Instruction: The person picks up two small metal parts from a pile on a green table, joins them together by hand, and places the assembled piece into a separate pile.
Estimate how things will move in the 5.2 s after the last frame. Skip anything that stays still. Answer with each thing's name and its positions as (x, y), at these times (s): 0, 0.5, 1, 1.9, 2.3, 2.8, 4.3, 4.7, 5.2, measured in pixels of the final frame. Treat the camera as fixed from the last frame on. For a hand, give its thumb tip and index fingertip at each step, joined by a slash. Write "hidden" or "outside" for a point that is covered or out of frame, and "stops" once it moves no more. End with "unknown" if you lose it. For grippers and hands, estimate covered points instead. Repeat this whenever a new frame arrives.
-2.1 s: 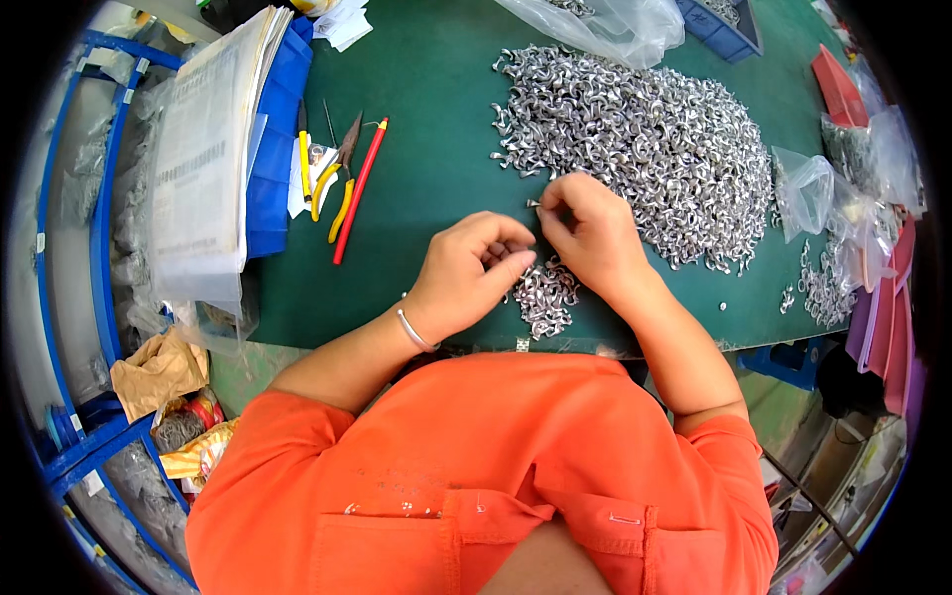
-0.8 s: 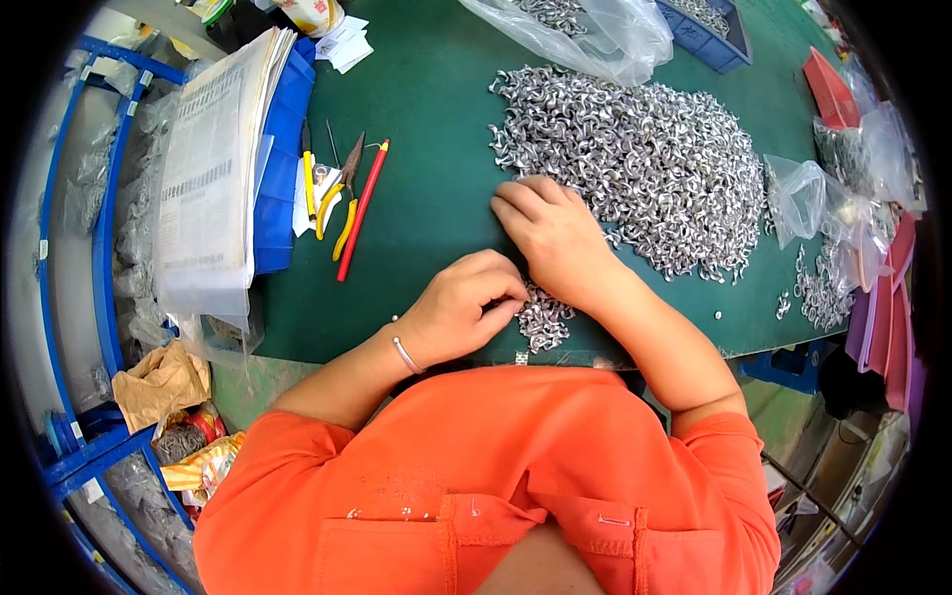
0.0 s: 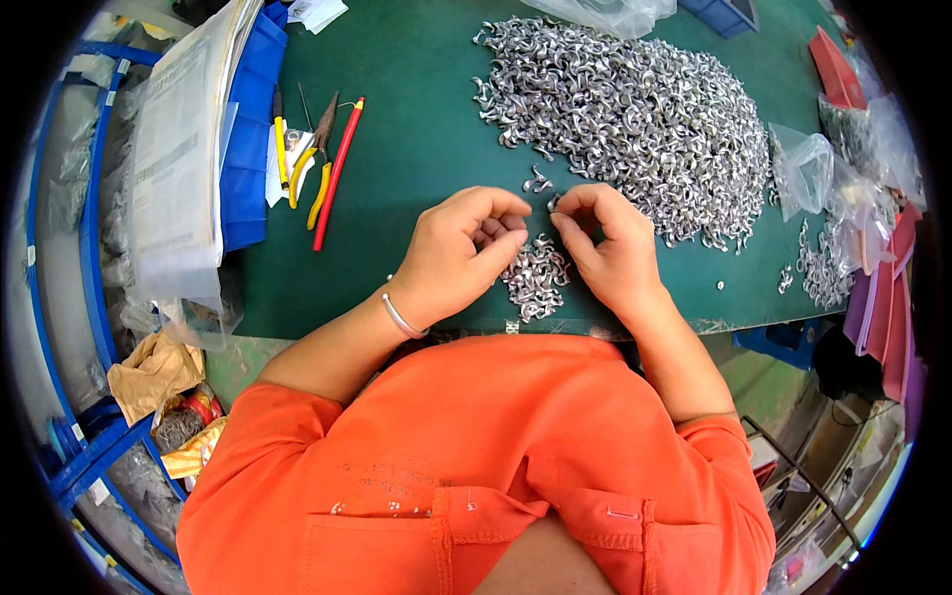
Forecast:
small curved metal part: (553, 204) (543, 209) (544, 229) hidden hidden hidden hidden hidden hidden
small curved metal part: hidden hidden hidden hidden (536, 184) (536, 211) (524, 269) hidden hidden
small curved metal part: hidden hidden hidden hidden hidden hidden hidden (535, 194) (539, 230)
left hand: (516, 235)/(523, 216) (521, 232)/(524, 202) (538, 244)/(538, 225) (508, 226)/(513, 201) (508, 220)/(515, 198) (516, 219)/(520, 203) (513, 269)/(516, 261) (515, 236)/(513, 216) (529, 232)/(531, 219)
right hand: (559, 223)/(567, 210) (553, 225)/(559, 200) (550, 241)/(564, 233) (809, 165)/(813, 165) (561, 203)/(550, 188) (551, 214)/(558, 209) (567, 194)/(569, 178) (554, 203)/(559, 185) (554, 241)/(568, 236)

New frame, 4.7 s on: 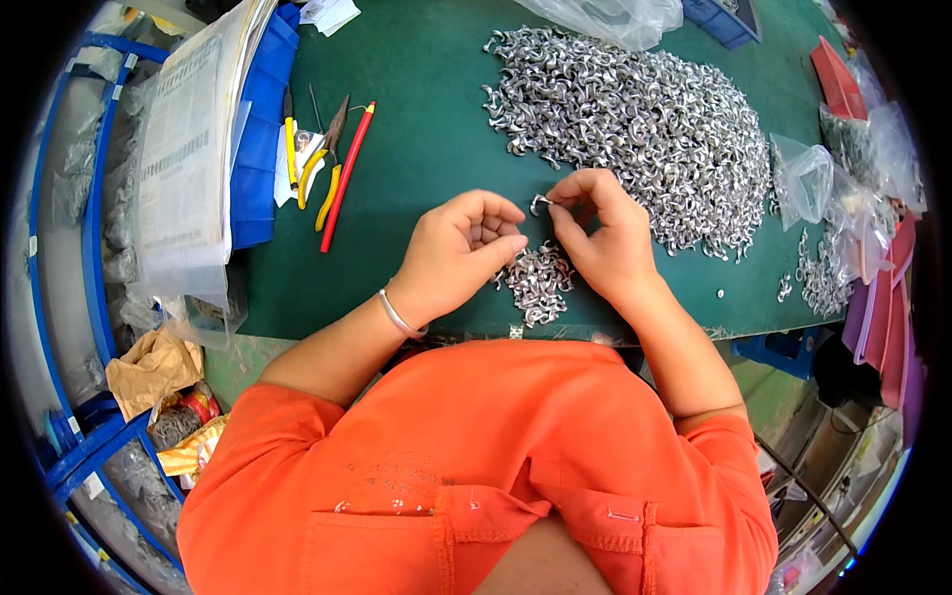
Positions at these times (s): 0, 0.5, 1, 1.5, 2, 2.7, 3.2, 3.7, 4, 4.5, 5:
small curved metal part: (540, 201) (544, 237) (525, 248) hidden hidden hidden hidden hidden hidden hidden hidden
small curved metal part: hidden (534, 202) (534, 199) (543, 236) hidden hidden hidden hidden hidden hidden hidden
small curved metal part: hidden hidden hidden hidden hidden (566, 198) (549, 228) (550, 241) (556, 247) hidden hidden
left hand: (520, 242)/(519, 222) (534, 238)/(537, 225) (515, 249)/(518, 238) (528, 244)/(529, 233) (513, 273)/(516, 265) unknown
right hand: (559, 210)/(564, 193) (559, 247)/(573, 243) (543, 211)/(550, 206) (549, 240)/(570, 224) (538, 197)/(524, 179) (576, 207)/(575, 192) (563, 232)/(574, 218) (567, 248)/(578, 246) (563, 265)/(580, 256) (813, 189)/(817, 185) (576, 234)/(579, 231)

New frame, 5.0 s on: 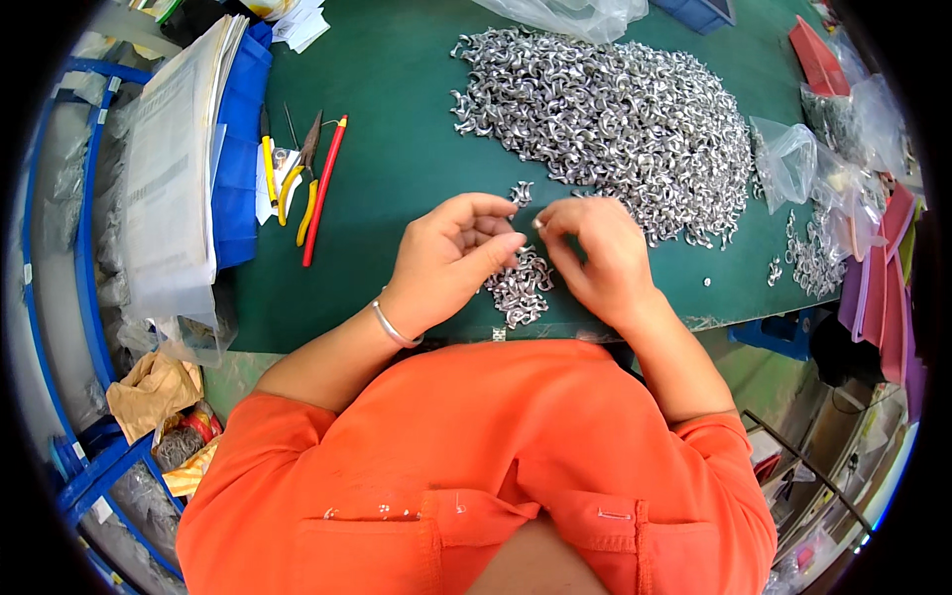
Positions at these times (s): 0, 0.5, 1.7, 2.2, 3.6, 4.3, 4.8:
small curved metal part: (537, 223) (535, 243) hidden hidden hidden hidden hidden
small curved metal part: hidden hidden hidden hidden (568, 203) (531, 240) (535, 240)
left hand: (514, 241)/(516, 219) (518, 249)/(514, 221) (496, 233)/(499, 218) (505, 233)/(504, 218) (508, 267)/(513, 261) (514, 231)/(519, 229) (516, 250)/(519, 240)
right hand: (552, 232)/(553, 229) (544, 251)/(564, 239) (539, 237)/(512, 219) (565, 208)/(566, 199) (583, 212)/(584, 207) (554, 238)/(561, 234) (555, 222)/(561, 213)

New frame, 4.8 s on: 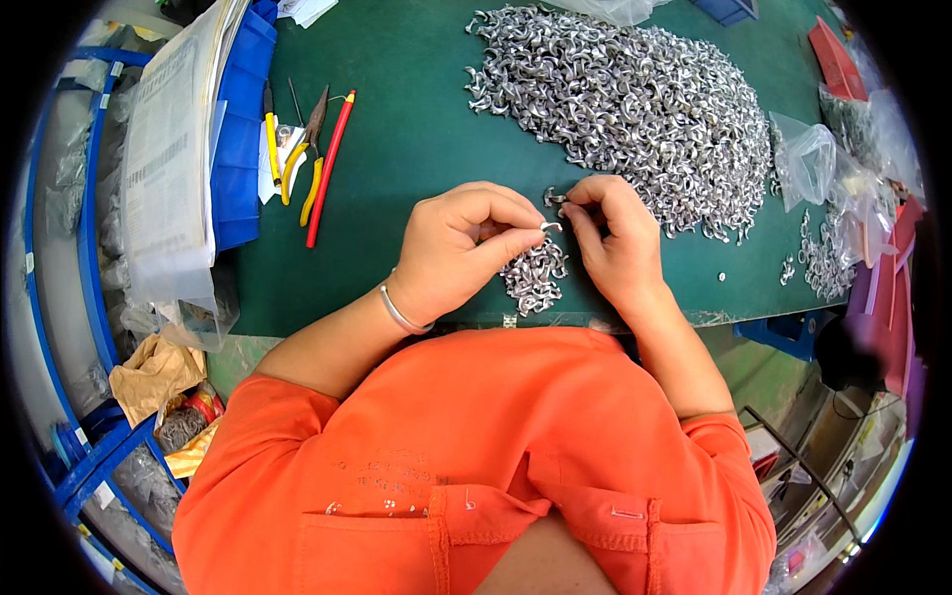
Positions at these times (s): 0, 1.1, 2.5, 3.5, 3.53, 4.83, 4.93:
small curved metal part: (561, 199) (558, 235) hidden hidden hidden hidden hidden
left hand: (531, 236)/(535, 225) (541, 242)/(539, 228) (526, 220)/(526, 200) (534, 230)/(532, 216) (531, 230)/(533, 219) (523, 240)/(527, 231) (520, 236)/(525, 226)
right hand: (571, 208)/(579, 199) (563, 249)/(587, 217) (569, 213)/(577, 208) (563, 211)/(566, 202) (564, 211)/(567, 203) (833, 180)/(836, 180) (808, 167)/(812, 165)

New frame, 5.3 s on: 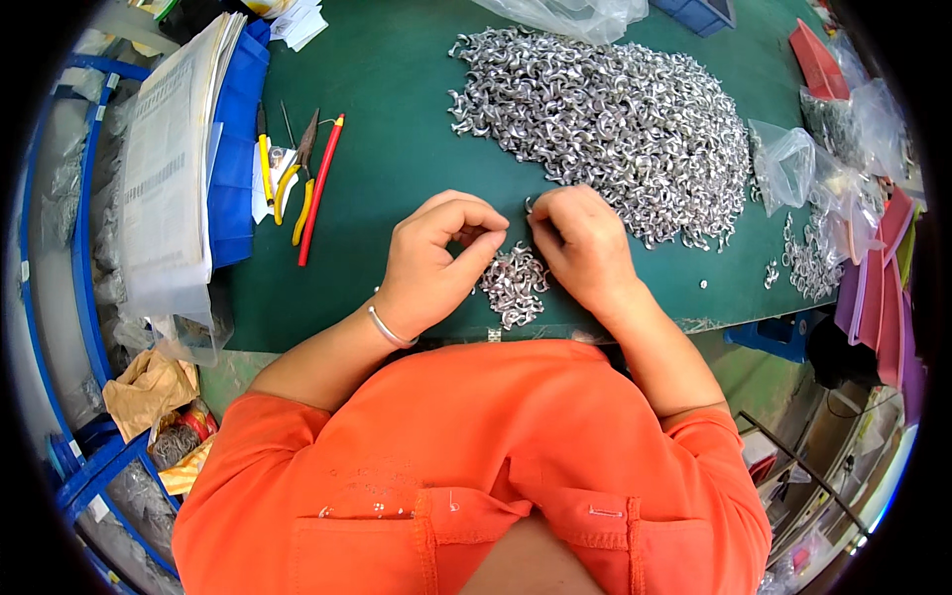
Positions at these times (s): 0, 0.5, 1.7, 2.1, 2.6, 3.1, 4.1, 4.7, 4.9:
small curved metal part: (528, 204) (526, 236) hidden hidden hidden hidden hidden hidden hidden
small curved metal part: hidden hidden (570, 202) (565, 231) (545, 242) (549, 243) hidden hidden hidden
small curved metal part: hidden hidden hidden hidden hidden hidden hidden (565, 206) (551, 222)
left hand: (495, 237)/(500, 222) (519, 245)/(520, 229) (518, 256)/(528, 244) (537, 244)/(539, 223) (540, 250)/(539, 226) (540, 255)/(542, 237) (521, 250)/(530, 238) (518, 240)/(527, 231) (527, 240)/(528, 222)
right hand: (537, 223)/(543, 217) (536, 247)/(555, 244) (586, 216)/(585, 206) (574, 239)/(593, 210) (557, 258)/(579, 231) (556, 257)/(580, 245) (730, 193)/(736, 198) (584, 212)/(581, 207) (567, 231)/(573, 226)

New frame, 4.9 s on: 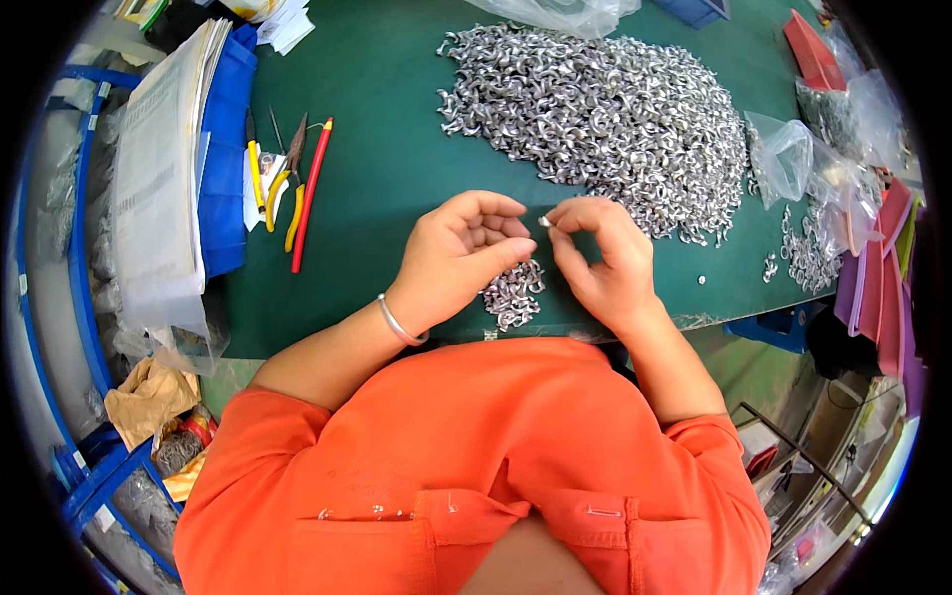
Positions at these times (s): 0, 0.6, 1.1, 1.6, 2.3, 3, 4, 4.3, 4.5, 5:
small curved metal part: (544, 222) (541, 244) hidden hidden hidden hidden hidden hidden hidden hidden
small curved metal part: hidden hidden hidden (568, 205) (533, 218) hidden hidden (538, 216) (541, 222) (538, 231)
left hand: (520, 241)/(521, 223) (527, 251)/(530, 235) (507, 245)/(512, 231) (514, 243)/(520, 231) (505, 213)/(509, 199) (510, 199)/(512, 187) (546, 208)/(547, 199) (517, 207)/(529, 202) (517, 215)/(531, 206) (520, 227)/(528, 213)
right hand: (561, 230)/(567, 226) (549, 252)/(573, 243) (713, 183)/(722, 188) (590, 222)/(588, 215) (551, 225)/(543, 210) (548, 201)/(549, 194) (552, 216)/(562, 206) (540, 221)/(557, 206) (545, 230)/(565, 210) (541, 237)/(561, 220)

